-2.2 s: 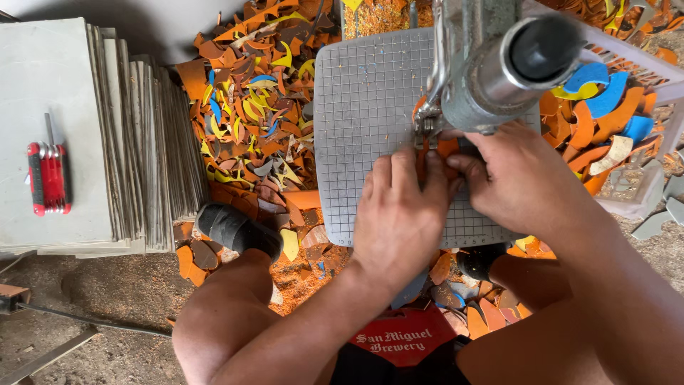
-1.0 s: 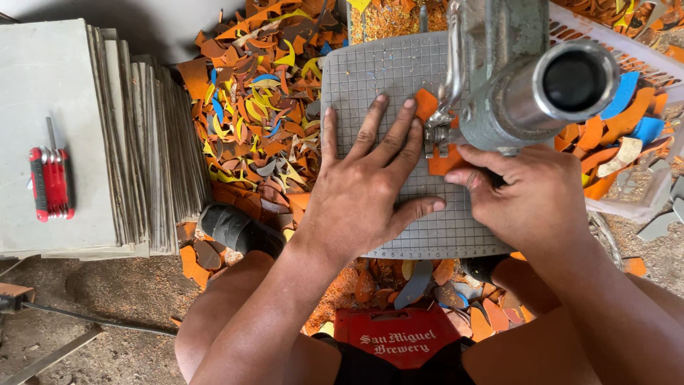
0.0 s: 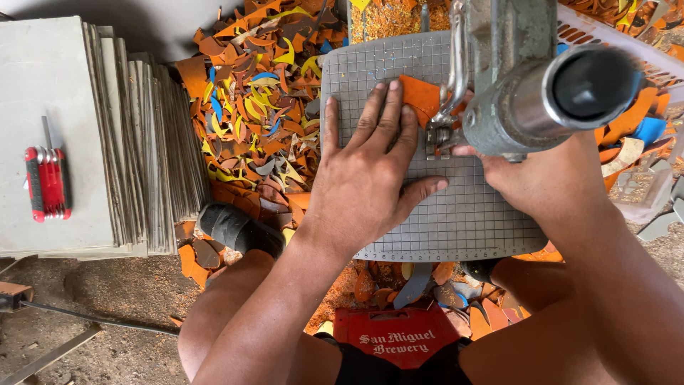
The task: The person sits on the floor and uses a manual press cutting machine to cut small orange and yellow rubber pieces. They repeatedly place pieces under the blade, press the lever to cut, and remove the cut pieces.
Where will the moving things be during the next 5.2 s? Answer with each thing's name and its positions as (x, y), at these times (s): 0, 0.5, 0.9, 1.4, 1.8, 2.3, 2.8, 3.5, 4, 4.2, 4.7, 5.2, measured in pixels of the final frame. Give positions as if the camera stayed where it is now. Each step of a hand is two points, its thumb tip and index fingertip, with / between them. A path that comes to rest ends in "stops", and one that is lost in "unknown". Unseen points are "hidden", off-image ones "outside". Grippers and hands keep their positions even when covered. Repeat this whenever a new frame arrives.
orange rubber piece: (425, 101) (425, 64) hidden hidden hidden hidden hidden hidden hidden hidden hidden hidden
orange rubber piece: hidden hidden hidden hidden hidden hidden (437, 217) (434, 192) (432, 188) (433, 186) (438, 177) (442, 170)
left hand: (441, 187)/(408, 114) (381, 138)/(408, 86) (293, 82)/(260, 28) (349, 172)/(331, 122) (347, 171)/(329, 119) (349, 178)/(338, 135) (417, 274)/(404, 224) (414, 240)/(403, 190) (415, 230)/(406, 185) (419, 228)/(408, 185) (431, 216)/(415, 178) (441, 205)/(421, 167)
right hand: (455, 149)/(475, 124) (492, 117)/(479, 95) (588, 100)/(614, 76) (412, 211)/(418, 187) (410, 225)/(414, 192) (530, 229)/(582, 143) (451, 262)/(442, 208) (460, 222)/(448, 186) (456, 217)/(444, 181) (460, 213)/(444, 179) (469, 199)/(451, 169) (472, 184)/(461, 161)

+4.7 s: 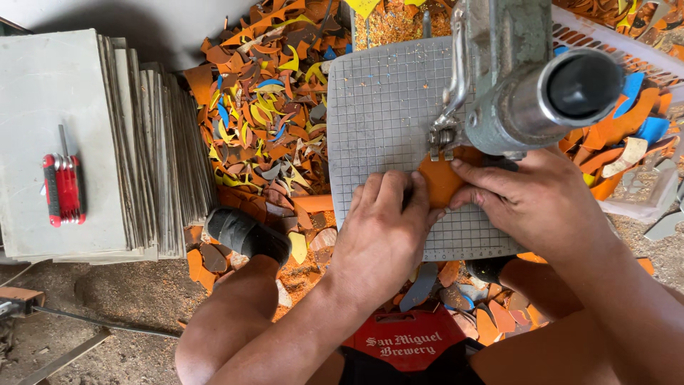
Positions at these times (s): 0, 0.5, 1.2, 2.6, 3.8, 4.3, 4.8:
orange rubber piece: (442, 178) (446, 170) (448, 166) (444, 146) (429, 114) (420, 102) (611, 58)
left hand: (437, 215)/(421, 178) (446, 204)/(425, 167) (462, 207)/(433, 161) (437, 226)/(422, 149) (451, 206)/(416, 138) (457, 197)/(416, 131) (329, 101)/(259, 32)
right hand: (473, 199)/(455, 170) (476, 183)/(465, 162) (481, 156)/(478, 142) (446, 197)/(463, 172) (474, 161)/(470, 116) (482, 152)/(471, 141) (581, 113)/(593, 97)

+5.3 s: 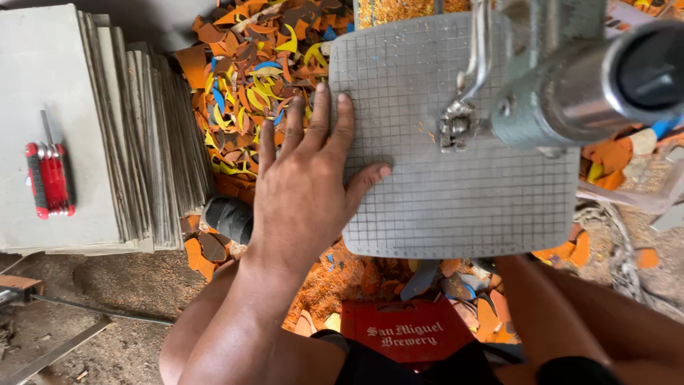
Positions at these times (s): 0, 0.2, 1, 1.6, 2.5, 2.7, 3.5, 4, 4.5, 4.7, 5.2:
orange rubber piece: hidden hidden outside (469, 203) (450, 178) (451, 175) (455, 169) (464, 168) (458, 166) (459, 166) (460, 147)
left hand: (389, 172)/(342, 100) (389, 169)/(344, 97) (385, 170)/(340, 100) (443, 254)/(428, 201) (431, 230)/(424, 179) (428, 227)/(425, 176) (454, 217)/(436, 167) (483, 202)/(446, 161) (438, 228)/(424, 171) (422, 224)/(411, 149) (449, 216)/(435, 124)
right hand: (451, 221)/(455, 210) (416, 232)/(420, 219) (459, 238)/(465, 198) (493, 246)/(501, 198) (448, 220)/(462, 179) (447, 218)/(462, 177) (464, 201)/(472, 169) (492, 184)/(479, 148) (466, 200)/(482, 167) (448, 206)/(474, 175) (457, 193)/(476, 165)

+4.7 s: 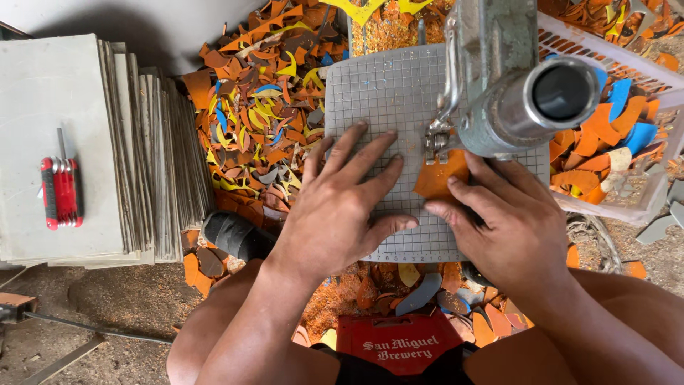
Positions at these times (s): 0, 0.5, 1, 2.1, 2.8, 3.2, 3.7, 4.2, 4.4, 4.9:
orange rubber piece: (441, 175) (442, 159) (439, 144) (420, 106) (428, 65) (624, 46) hidden hidden hidden hidden
left hand: (410, 228)/(398, 160) (434, 221)/(419, 139) (442, 211)/(416, 131) (465, 183)/(401, 115) (402, 143)/(422, 124) (322, 98)/(310, 67) (355, 159)/(328, 105) (354, 160)/(324, 109) stops
right hand: (433, 212)/(455, 183) (441, 200)/(457, 175) (448, 184)/(458, 159) (473, 154)/(465, 125) (467, 113)/(477, 98) (578, 99)/(598, 80) (381, 245)/(382, 222) (388, 260)/(387, 227) (393, 272)/(380, 235) (433, 241)/(441, 230)

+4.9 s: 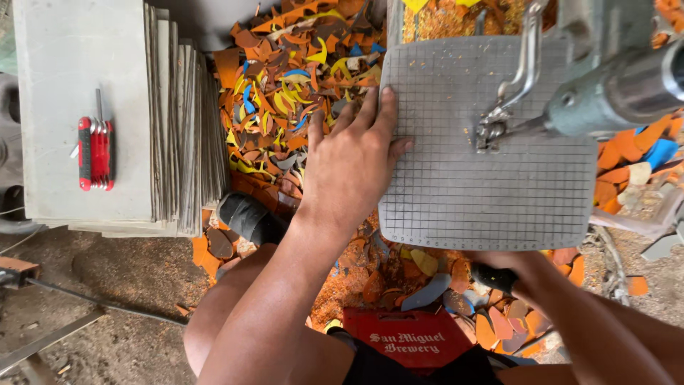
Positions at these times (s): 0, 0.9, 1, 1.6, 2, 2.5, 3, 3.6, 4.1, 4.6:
orange rubber piece: hidden (490, 182) (485, 179) (484, 174) (487, 172) (490, 167) (497, 159) (499, 156) (494, 143) (488, 119)
left hand: (407, 144)/(386, 89) (475, 231)/(470, 187) (473, 224)/(463, 188) (473, 216)/(463, 182) (485, 213)/(471, 177) (498, 204)/(478, 169) (507, 189)/(488, 162) (462, 195)/(465, 151) (469, 178)/(475, 138) (470, 167)/(473, 127)
right hand: (457, 236)/(464, 226) (493, 224)/(509, 182) (486, 220)/(501, 180) (485, 209)/(497, 172) (493, 201)/(500, 167) (511, 186)/(511, 158) (526, 176)/(515, 139) (490, 196)/(511, 172) (504, 177)/(510, 158) (512, 161)/(515, 143)

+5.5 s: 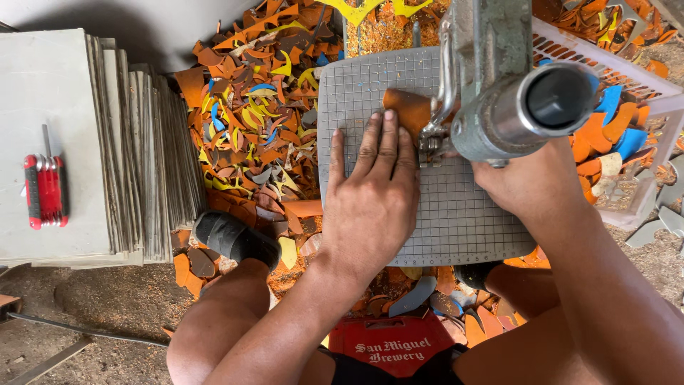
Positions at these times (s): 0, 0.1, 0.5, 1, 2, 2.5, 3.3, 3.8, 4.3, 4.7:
orange rubber piece: (411, 111) (411, 110) (432, 77) hidden hidden hidden hidden hidden hidden hidden
yellow rubber piece: hidden hidden hidden hidden hidden hidden hidden hidden (504, 210) (458, 187)
left hand: (401, 173)/(400, 130) (403, 172)/(399, 130) (383, 146)/(420, 118) (328, 138)/(307, 89) (350, 170)/(333, 134) (352, 177)/(342, 142) (352, 178)/(339, 142) (353, 176)/(340, 144) (352, 179)/(339, 147) (370, 211)/(375, 175)
right hand: (474, 152)/(474, 133) (473, 148)/(475, 130) (480, 124)/(494, 109) (523, 174)/(521, 151) (537, 195)/(534, 180) (477, 274)/(473, 270) (440, 269)/(441, 266) (431, 290)/(430, 284) (533, 226)/(539, 208) (477, 224)/(494, 182)

